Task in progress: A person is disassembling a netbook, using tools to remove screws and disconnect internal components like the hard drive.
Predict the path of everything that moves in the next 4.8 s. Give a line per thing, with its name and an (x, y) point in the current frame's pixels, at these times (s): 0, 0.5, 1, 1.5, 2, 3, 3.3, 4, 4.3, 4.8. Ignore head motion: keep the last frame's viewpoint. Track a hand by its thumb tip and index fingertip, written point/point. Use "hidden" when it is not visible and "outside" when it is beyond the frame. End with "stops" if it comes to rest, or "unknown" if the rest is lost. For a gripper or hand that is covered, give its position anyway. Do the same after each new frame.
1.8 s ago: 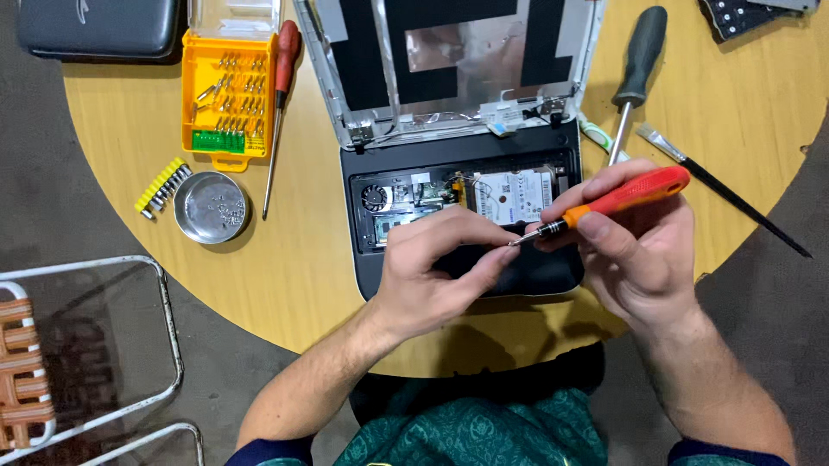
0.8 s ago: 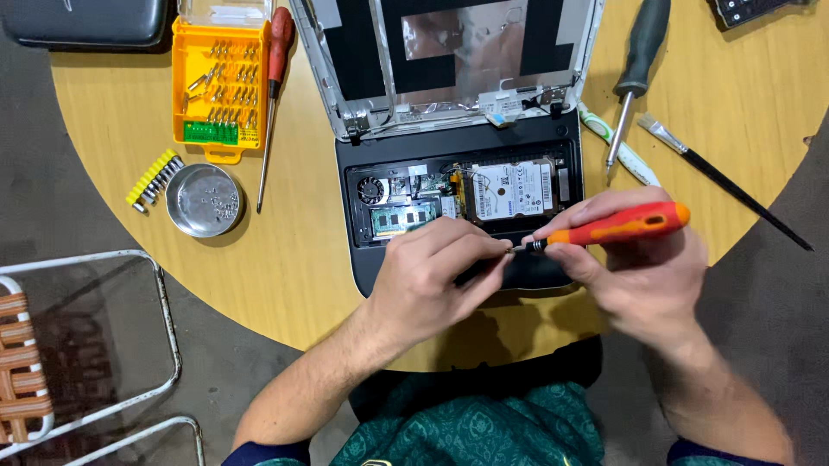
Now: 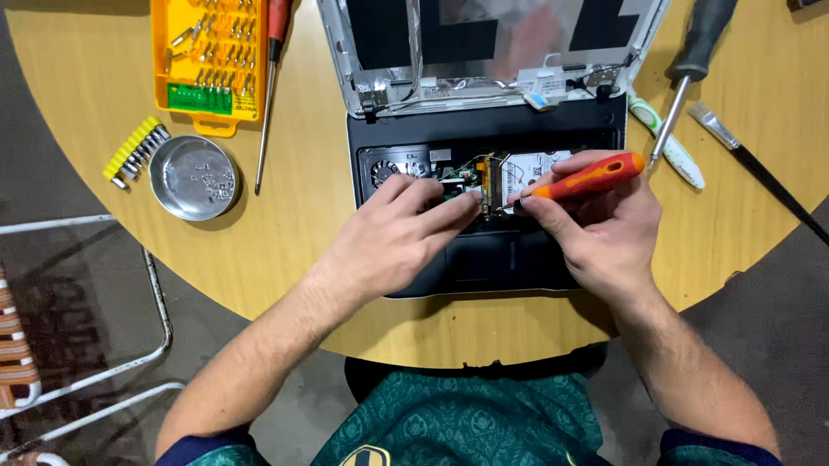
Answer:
red and orange precision screwdriver: (579, 180) (556, 195) (549, 200) (531, 199) (525, 207) (525, 212) (511, 222) (511, 212) (519, 210) (510, 213)
left hand: (445, 223)/(472, 204) (449, 216)/(478, 199) (453, 216)/(470, 204) (450, 206)/(469, 193) (517, 217)/(548, 188) (521, 219)/(545, 175) (521, 245)/(526, 189) (508, 232)/(520, 212) (521, 244)/(524, 210) (515, 231)/(515, 218)
right hand: (527, 198)/(561, 169) (508, 209)/(542, 177) (501, 214)/(536, 183) (483, 218)/(519, 197) (495, 226)/(513, 184) (551, 233)/(551, 215) (510, 237)/(525, 219) (513, 221)/(521, 221) (512, 226)/(532, 223) (527, 229)/(524, 223)

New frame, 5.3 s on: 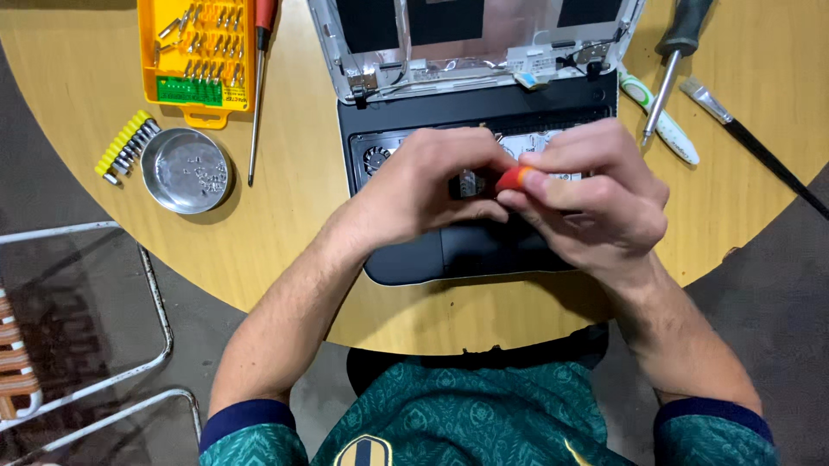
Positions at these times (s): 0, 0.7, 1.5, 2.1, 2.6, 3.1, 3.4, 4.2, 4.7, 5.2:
red and orange precision screwdriver: (514, 179) (540, 161) (573, 154) (573, 151) (570, 152) (551, 159) (535, 165) (503, 184) (492, 201) (520, 188)
left hand: (513, 216)/(513, 184) (463, 152)/(480, 124) (456, 180)/(475, 174) (457, 190)/(460, 184) (450, 187)/(465, 177) (451, 188)/(475, 174) (449, 180)/(473, 175) (451, 196)/(462, 182) stops
right hand: (502, 193)/(525, 194) (526, 182)/(574, 153) (580, 140)/(633, 118) (574, 141)/(624, 116) (569, 145)/(618, 120) (539, 165)/(586, 133) (523, 173)/(567, 146) (510, 188)/(515, 179) (497, 200)/(501, 191) (496, 175)/(541, 180)

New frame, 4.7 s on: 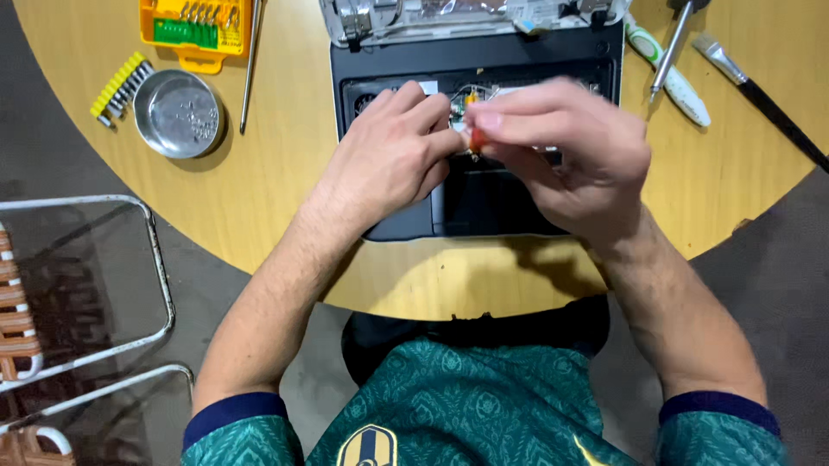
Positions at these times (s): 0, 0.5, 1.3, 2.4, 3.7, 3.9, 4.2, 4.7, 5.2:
red and orange precision screwdriver: (478, 137) (510, 129) (497, 130) (511, 106) (526, 100) stops
left hand: (447, 155)/(452, 143) (446, 152)/(456, 140) (498, 155)/(487, 132) (497, 154)/(483, 111) (459, 154)/(463, 140) stops
right hand: (484, 137)/(487, 124) (485, 115)/(533, 120) (470, 162)/(486, 121) (489, 109)/(502, 53) (511, 99)/(525, 53) (515, 98)/(530, 52) (516, 96)/(530, 52) (513, 99)/(527, 56) (515, 97)/(534, 52)

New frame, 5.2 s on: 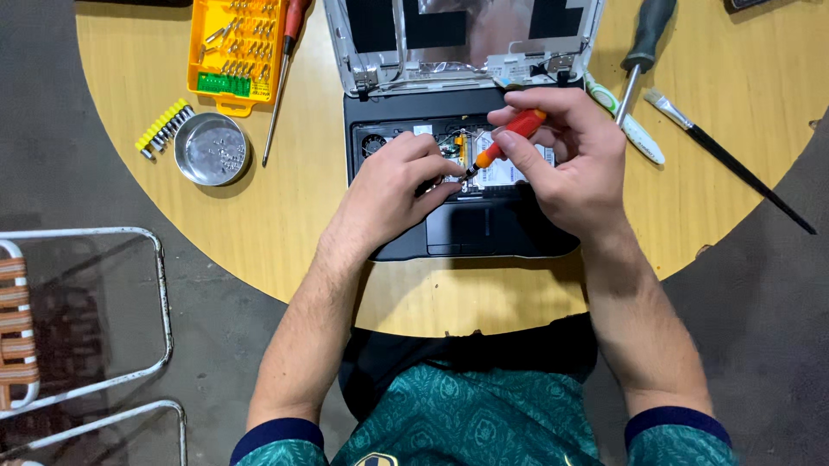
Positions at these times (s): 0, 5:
left hand: (458, 185)/(460, 173) (315, 173)/(312, 168)

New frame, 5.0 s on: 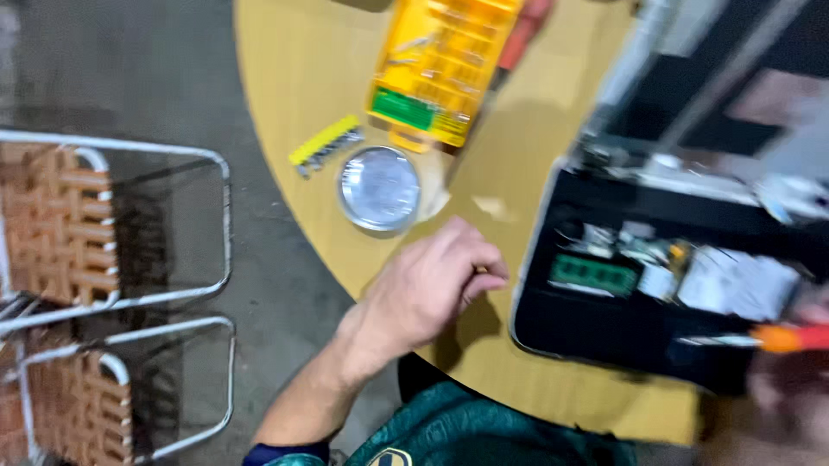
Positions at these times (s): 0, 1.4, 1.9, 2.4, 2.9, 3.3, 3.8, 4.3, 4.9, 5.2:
red and orange precision screwdriver: hidden outside outside outside outside outside outside outside (764, 312) (759, 307)
left hand: (504, 276)/(496, 262) (707, 432)/(698, 420) (726, 443)/(715, 428) (722, 427)/(710, 412) (701, 382)/(702, 373) (685, 359)/(690, 353) (702, 385)/(712, 340) (647, 317)/(665, 307) (635, 313)/(649, 298) (631, 308)/(645, 296)

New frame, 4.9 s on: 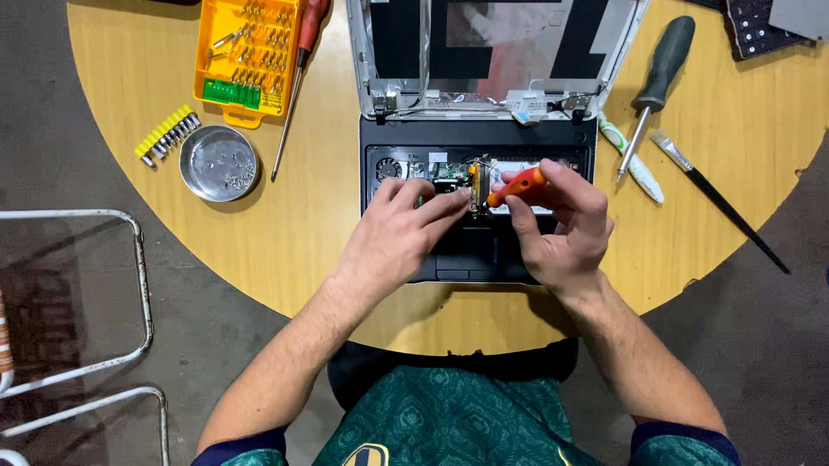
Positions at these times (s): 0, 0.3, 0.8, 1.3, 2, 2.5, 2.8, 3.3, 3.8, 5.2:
red and orange precision screwdriver: (519, 185) (518, 184) (510, 185) (508, 193) (497, 193) (495, 198) (488, 202) (487, 200) (487, 205) (686, 147)
left hand: (448, 219)/(463, 209) (446, 217)/(462, 209) (446, 218)/(462, 210) (447, 218)/(463, 210) (446, 217)/(468, 200) (446, 218)/(467, 201) (446, 215)/(466, 202) (453, 213)/(457, 213) (450, 212)/(460, 213) (456, 187)/(458, 158)
right hand: (508, 200)/(551, 160) (506, 198)/(550, 159) (500, 201)/(537, 167) (511, 201)/(528, 192) (512, 198)/(519, 195) (497, 205)/(516, 200) (501, 209)/(506, 205) (495, 207)/(498, 202) (481, 214)/(493, 208) (706, 126)/(762, 122)

